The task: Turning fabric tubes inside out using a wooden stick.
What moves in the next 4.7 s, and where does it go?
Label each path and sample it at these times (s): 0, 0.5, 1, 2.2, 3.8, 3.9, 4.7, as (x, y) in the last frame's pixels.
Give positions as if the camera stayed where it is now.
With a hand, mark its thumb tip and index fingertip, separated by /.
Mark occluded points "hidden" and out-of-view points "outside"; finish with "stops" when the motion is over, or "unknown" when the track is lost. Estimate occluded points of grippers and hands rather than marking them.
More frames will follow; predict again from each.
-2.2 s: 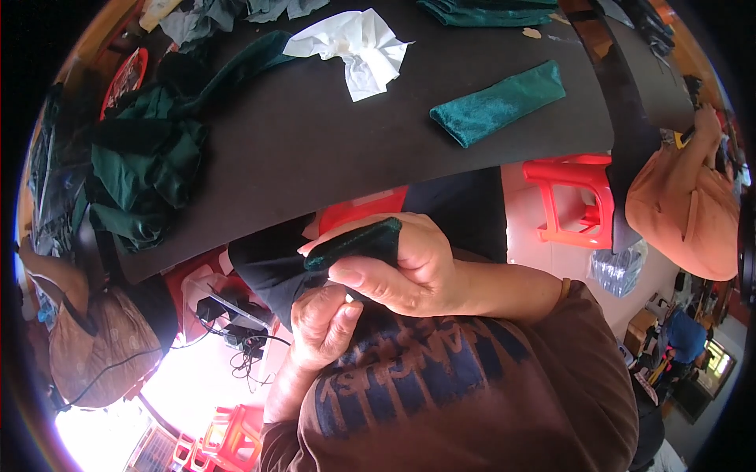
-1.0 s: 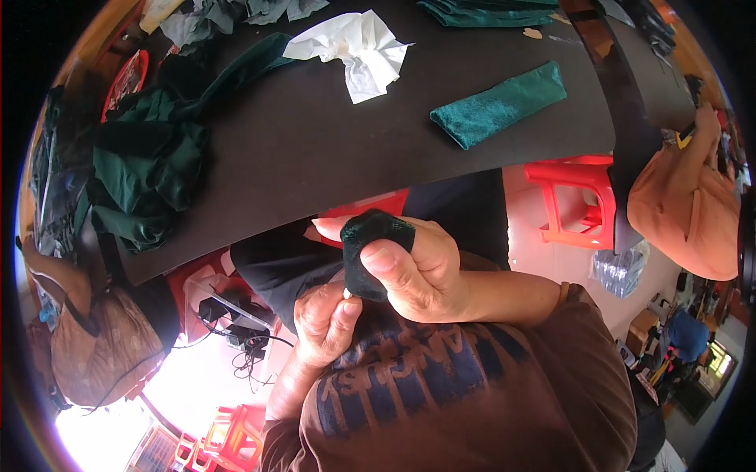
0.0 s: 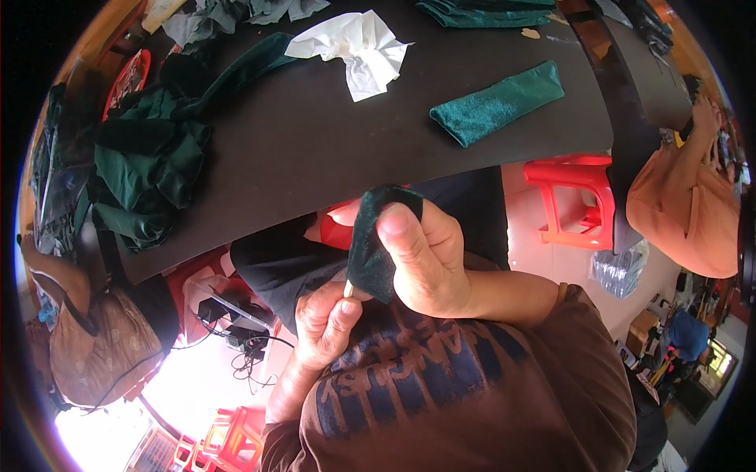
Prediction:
green velvet fabric tube: (373, 242) (363, 242) (316, 211) (366, 236) (380, 219) (379, 219) (377, 238)
left hand: (352, 305)/(365, 294) (345, 299)/(360, 293) (325, 292)/(324, 273) (346, 298)/(349, 289) (349, 301)/(373, 303) stops
right hand: (390, 220)/(343, 221) (370, 226)/(339, 238) (326, 210)/(370, 211) (358, 272)/(354, 260) (397, 224)/(383, 222) (407, 218)/(381, 190) (394, 219)/(394, 226)

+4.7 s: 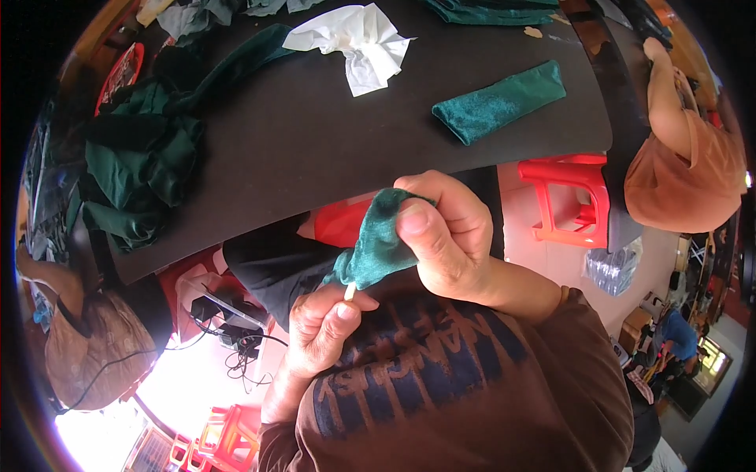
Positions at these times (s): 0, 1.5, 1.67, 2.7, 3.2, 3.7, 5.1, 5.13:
wooden stick: (350, 291) (355, 293) (354, 294) (353, 293) (342, 278) (348, 292) stops
green velvet fabric tube: (378, 240) (390, 243) (384, 246) (378, 254) (377, 236) (372, 246) (375, 257) (375, 256)
left hand: (350, 305)/(369, 307) (352, 308)/(372, 313) (354, 308)/(372, 312) (350, 311)/(373, 315) (345, 294)/(351, 285) (339, 306)/(368, 307) (345, 299)/(362, 301) (345, 300)/(360, 300)
right hand: (396, 220)/(395, 227) (416, 203)/(378, 191) (402, 206)/(377, 200) (394, 233)/(398, 234) (393, 213)/(396, 226) (371, 262)/(385, 256) (372, 236)/(351, 198) (368, 238)/(354, 201)

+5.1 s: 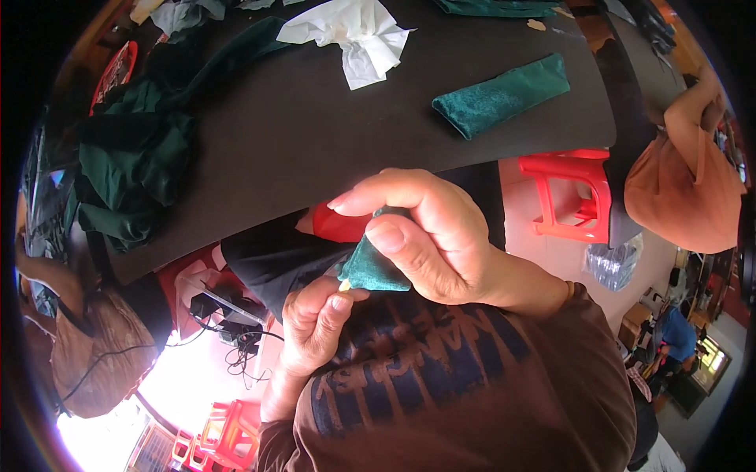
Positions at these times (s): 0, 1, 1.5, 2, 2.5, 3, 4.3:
wooden stick: (345, 286) (345, 292) (346, 295) (349, 293) hidden hidden (216, 129)
green velvet fabric tube: (372, 260) (387, 258) (398, 253) (400, 250) (392, 256) (395, 256) (513, 190)
left hand: (343, 299)/(358, 299) (351, 311)/(369, 308) (350, 305)/(354, 296) (354, 304)/(361, 299) (354, 308)/(359, 301) (352, 299)/(349, 289) (447, 215)/(444, 182)
right hand: (365, 240)/(350, 202) (355, 279)/(335, 265) (366, 270)/(348, 257) (366, 271)/(349, 261) (358, 278)/(349, 275) (354, 284)/(342, 277) (593, 138)/(564, 122)

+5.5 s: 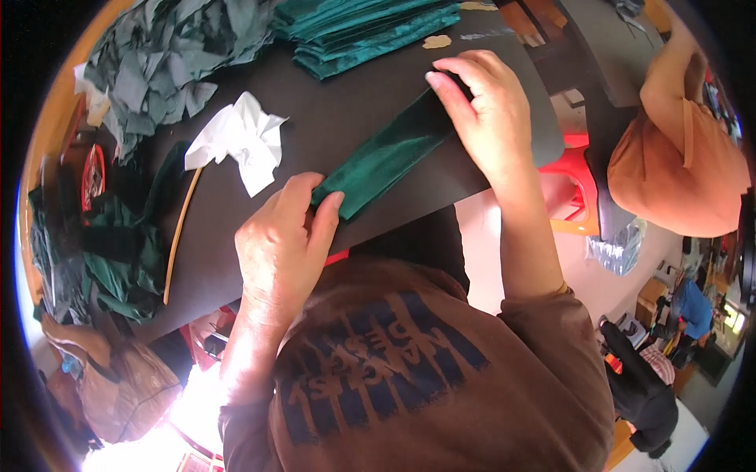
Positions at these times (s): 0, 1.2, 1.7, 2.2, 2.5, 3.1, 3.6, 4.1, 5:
right hand: (439, 77)/(450, 68) (490, 95)/(494, 102) (502, 100)/(503, 101) (510, 93)/(504, 86) (503, 93)/(499, 85) (491, 100)/(493, 95) (487, 113)/(490, 112) (483, 111)/(487, 110) (496, 105)/(496, 99)

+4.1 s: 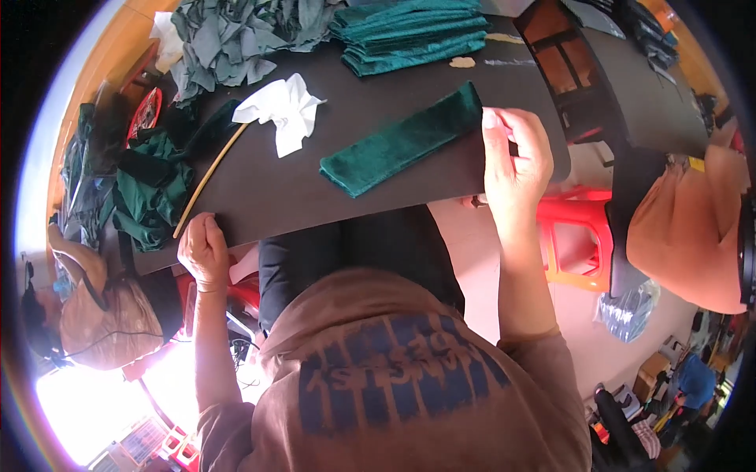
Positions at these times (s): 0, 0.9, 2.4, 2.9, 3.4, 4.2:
wooden stick: (206, 177) (206, 177) (202, 187) (177, 228) (170, 226) (208, 241)
green velvet fabric tube: (210, 127) (210, 127) (189, 222) (208, 222) (199, 210) (202, 199)
left hand: (206, 220)/(209, 217) (211, 216)/(211, 214) (195, 210)/(191, 206) (188, 248)/(207, 226) (182, 232)/(193, 221) (217, 267)/(234, 251)
right hand: (490, 117)/(494, 118) (504, 115)/(505, 111) (194, 160)/(204, 174) (218, 184)/(225, 179) (229, 136)/(215, 149) (227, 129)/(176, 153)

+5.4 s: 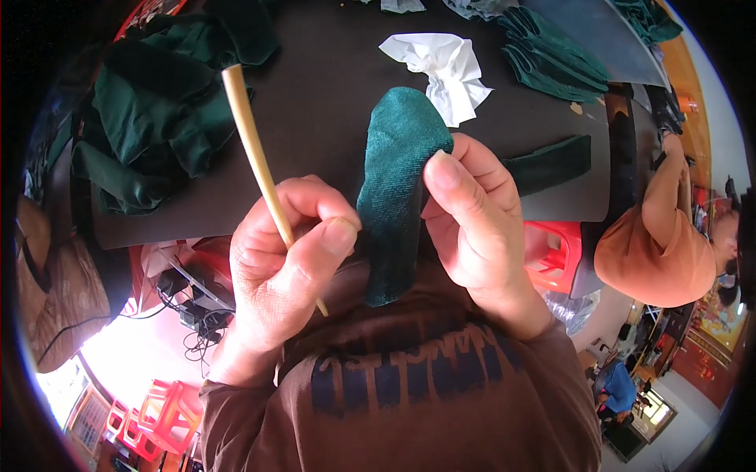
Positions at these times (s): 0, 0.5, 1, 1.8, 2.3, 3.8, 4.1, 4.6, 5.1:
wooden stick: (272, 201) (283, 195) (275, 186) (275, 203) (286, 204) (273, 206) (271, 208) (244, 215) (300, 187)
green velvet fabric tube: (396, 192) (365, 170) (347, 138) (350, 168) (358, 187) (352, 179) (355, 185) (375, 198) (390, 183)
left hand: (336, 226)/(343, 213) (333, 211)/(341, 182) (327, 195)/(325, 167) (339, 205)/(319, 155) (340, 193)/(325, 154) (313, 195)/(310, 172) (315, 201)/(310, 182) (331, 215)/(301, 184) (367, 234)/(359, 219)
right hand: (437, 163)/(416, 168) (370, 231)/(402, 224) (364, 241)/(382, 204) (379, 221)/(392, 182) (382, 221)/(390, 173) (392, 217)/(397, 188) (393, 215)/(399, 197) (407, 211)/(407, 200) (393, 235)/(396, 225)

